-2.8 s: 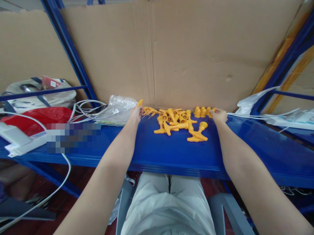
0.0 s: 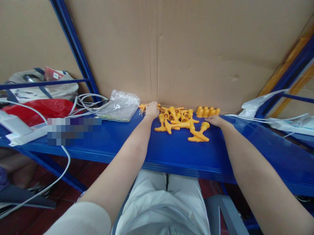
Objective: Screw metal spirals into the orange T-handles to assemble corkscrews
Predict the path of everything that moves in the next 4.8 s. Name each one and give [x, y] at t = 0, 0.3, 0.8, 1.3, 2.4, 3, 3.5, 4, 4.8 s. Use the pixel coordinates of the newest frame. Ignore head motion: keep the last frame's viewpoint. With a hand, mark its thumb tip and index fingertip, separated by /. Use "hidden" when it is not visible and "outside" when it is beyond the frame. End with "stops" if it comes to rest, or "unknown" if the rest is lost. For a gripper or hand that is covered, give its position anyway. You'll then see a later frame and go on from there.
orange T-handle with metal spiral: [201, 136] [201, 136] [201, 136] [199, 131] [170, 101] [170, 102] [171, 103] [172, 104] [176, 109]
orange corkscrew cap: [205, 127] [205, 127] [205, 127] [204, 120] [185, 102] [184, 104] [186, 103] [186, 108] [183, 108]
left hand: [156, 108]/[157, 105] [153, 108]/[155, 106] [158, 103]/[163, 100] [164, 101]/[168, 101] [171, 104]/[177, 103] [173, 105]/[177, 106] [176, 106]/[177, 107] [178, 108]/[178, 110] [177, 109]/[178, 110]
right hand: [204, 119]/[206, 121] [206, 118]/[208, 123] [193, 115]/[197, 118] [200, 111]/[205, 115] [182, 100]/[187, 101] [183, 101]/[188, 104] [186, 106]/[185, 100] [185, 109]/[182, 107] [184, 108]/[183, 108]

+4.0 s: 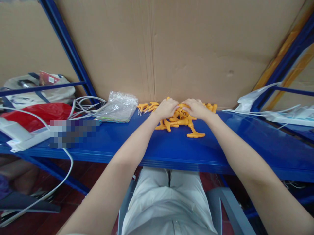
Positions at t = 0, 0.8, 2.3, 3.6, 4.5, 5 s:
orange T-handle with metal spiral: [170, 102] [174, 107] [170, 109] [150, 99] [151, 101] [149, 105]
orange corkscrew cap: [184, 106] [181, 106] [180, 109] hidden [215, 110] [215, 110]
left hand: [176, 106]/[176, 108] [175, 107]/[176, 109] [178, 108]/[176, 114] [153, 101]/[157, 99] [149, 106]/[152, 104] [150, 111]/[151, 108]

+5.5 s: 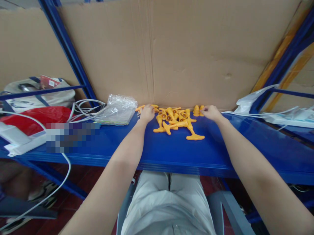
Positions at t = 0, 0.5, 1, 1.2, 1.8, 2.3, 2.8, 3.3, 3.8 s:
orange T-handle with metal spiral: [195, 137] [195, 137] [195, 139] [187, 133] [190, 134] [190, 125] [178, 108] [166, 102] [167, 103]
orange corkscrew cap: [190, 127] [190, 127] [190, 127] [188, 122] [188, 122] [190, 112] [188, 100] [183, 100] [183, 103]
left hand: [152, 110]/[156, 109] [160, 108]/[165, 108] [163, 109]/[167, 109] [162, 109]/[166, 109] [162, 109]/[165, 110] [167, 107]/[170, 107] [180, 109]/[178, 109] [172, 105]/[175, 103] [174, 107]/[175, 106]
right hand: [200, 112]/[201, 115] [179, 120]/[188, 123] [180, 122]/[188, 122] [181, 118]/[189, 118] [182, 117]/[187, 118] [186, 104]/[190, 107] [189, 90]/[191, 93] [185, 94]/[185, 95] [185, 98]/[183, 98]

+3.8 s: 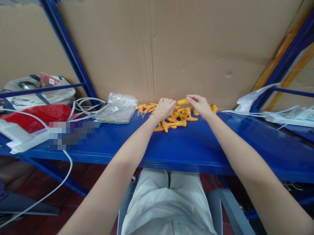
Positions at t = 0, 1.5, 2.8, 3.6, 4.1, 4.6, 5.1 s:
orange T-handle with metal spiral: [167, 102] [168, 102] [174, 106] [174, 108] [165, 105] [150, 101] [146, 105]
orange corkscrew cap: [183, 102] [181, 107] [181, 105] [181, 108] [199, 104] [198, 109] [198, 114]
left hand: [174, 105]/[175, 105] [175, 108]/[175, 109] [180, 105]/[177, 108] [177, 109]/[175, 112] [170, 106]/[167, 108] [153, 103]/[155, 102] [151, 110]/[152, 105]
right hand: [185, 97]/[184, 97] [181, 107]/[177, 104] [184, 104]/[179, 104] [183, 109]/[179, 107] [198, 106]/[198, 103] unknown

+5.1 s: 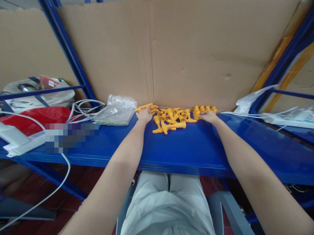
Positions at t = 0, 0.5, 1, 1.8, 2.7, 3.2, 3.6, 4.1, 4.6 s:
orange T-handle with metal spiral: [191, 121] [191, 121] [191, 121] [188, 119] [189, 99] [186, 101] [176, 102] [174, 101] [173, 100]
orange corkscrew cap: [187, 113] [187, 113] [187, 113] [188, 112] [184, 112] [187, 115] [182, 114] [183, 111] [184, 106]
left hand: [150, 112]/[151, 107] [150, 115]/[150, 108] [150, 114]/[150, 108] [150, 108]/[150, 101] [181, 110]/[191, 101] [180, 108]/[186, 99] [171, 109]/[180, 101] [172, 107]/[176, 102] [173, 106]/[176, 102]
right hand: [198, 116]/[197, 117] [198, 117]/[198, 119] [191, 116]/[192, 119] [191, 121]/[186, 118] [184, 98]/[185, 100] [179, 102]/[181, 103] [176, 112]/[177, 112] [179, 112]/[179, 114] [184, 108]/[183, 107]

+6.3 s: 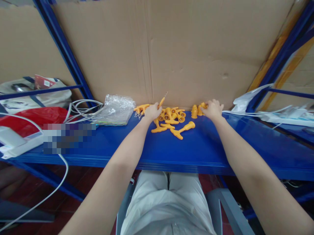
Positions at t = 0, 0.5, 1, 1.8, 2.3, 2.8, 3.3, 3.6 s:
orange T-handle with metal spiral: [161, 102] [144, 102] [142, 105] [143, 107] [142, 106] [142, 106] hidden hidden
orange corkscrew cap: [204, 106] [205, 112] [201, 114] [200, 114] [199, 114] hidden hidden hidden
orange T-handle corkscrew with cap: [184, 130] [184, 130] [184, 130] [184, 130] [184, 130] [184, 130] [176, 130] [177, 114]
left hand: [159, 106]/[158, 107] [147, 109]/[149, 103] [150, 112]/[148, 105] [149, 114]/[152, 109] [151, 112]/[154, 112] [150, 115]/[152, 109] [156, 105]/[161, 103] [171, 106]/[174, 105]
right hand: [201, 107]/[203, 106] [202, 114]/[202, 113] [202, 115]/[200, 118] [199, 119]/[197, 120] [195, 118]/[196, 120] [184, 125]/[188, 119] [180, 131]/[182, 126] [179, 116]/[181, 112]

